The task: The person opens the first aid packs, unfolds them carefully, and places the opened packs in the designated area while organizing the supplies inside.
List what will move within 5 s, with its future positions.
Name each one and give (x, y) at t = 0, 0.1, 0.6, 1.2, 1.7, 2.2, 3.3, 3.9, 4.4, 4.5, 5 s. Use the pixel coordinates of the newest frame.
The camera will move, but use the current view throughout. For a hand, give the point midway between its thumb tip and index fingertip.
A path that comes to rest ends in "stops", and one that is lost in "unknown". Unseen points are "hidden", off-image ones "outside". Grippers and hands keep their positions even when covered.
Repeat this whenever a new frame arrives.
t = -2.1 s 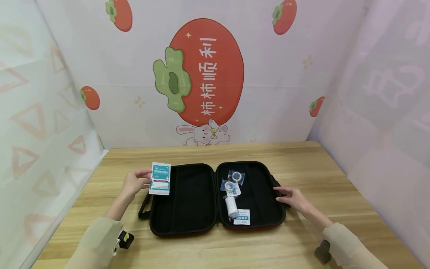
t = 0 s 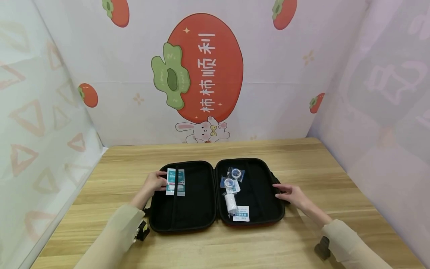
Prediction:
teal and white medical packet: (175, 182) (176, 181) (180, 181) (185, 180) stops
left hand: (165, 179) (166, 179) (171, 179) (174, 178) (176, 180) (176, 180) (200, 178) (223, 193) (235, 203) (236, 205) (240, 211)

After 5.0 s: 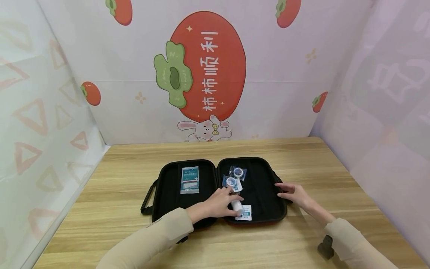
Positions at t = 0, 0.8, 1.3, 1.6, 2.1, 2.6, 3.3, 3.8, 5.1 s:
wrapped white bandage roll: (237, 207) (233, 206) (229, 206) (228, 205) (227, 207) (223, 206) (216, 202) (204, 199) (170, 199)
left hand: (242, 210) (237, 209) (231, 208) (231, 209) (232, 213) (228, 206) (221, 203) (207, 199) (173, 199)

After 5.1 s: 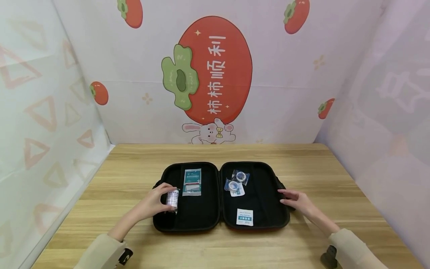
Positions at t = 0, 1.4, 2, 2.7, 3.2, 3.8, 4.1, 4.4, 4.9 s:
wrapped white bandage roll: (172, 200) (171, 205) (175, 206) (173, 207) (174, 208) (182, 207) (184, 206) stops

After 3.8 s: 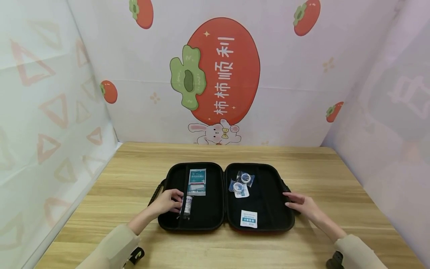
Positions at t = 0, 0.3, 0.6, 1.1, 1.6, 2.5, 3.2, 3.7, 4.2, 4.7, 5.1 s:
wrapped white bandage roll: (186, 206) (188, 206) (189, 206) (191, 206) (195, 206) stops
left hand: (182, 202) (183, 202) (184, 202) (184, 203) (184, 204) (172, 195) (162, 193) stops
right hand: (286, 199) (286, 199) (286, 199) (286, 199) (285, 199) (275, 180) (251, 176) (245, 178) (244, 180) (247, 177) (253, 175)

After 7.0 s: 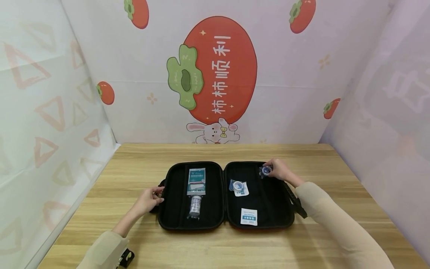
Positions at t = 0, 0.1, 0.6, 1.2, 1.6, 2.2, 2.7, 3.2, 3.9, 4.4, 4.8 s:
tape roll in clear wrapper: (267, 170) (266, 170) (262, 171) (257, 172) (257, 172) (251, 173) (248, 173) stops
right hand: (268, 171) (267, 171) (263, 173) (260, 172) (260, 172) (259, 172) (257, 172) (257, 171) (255, 169) (245, 177) (241, 182)

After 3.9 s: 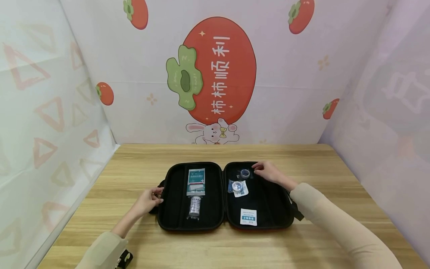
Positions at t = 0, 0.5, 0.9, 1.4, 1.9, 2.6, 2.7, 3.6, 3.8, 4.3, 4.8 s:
tape roll in clear wrapper: (236, 186) (236, 186) (236, 186) (236, 186) (237, 187) (247, 183) (249, 183) (264, 181) (267, 180) (272, 181) (270, 183)
right hand: (254, 170) (245, 177) (241, 182) (238, 187) (237, 189) (246, 185) (248, 185) (264, 182) (267, 182) (272, 183) (271, 185)

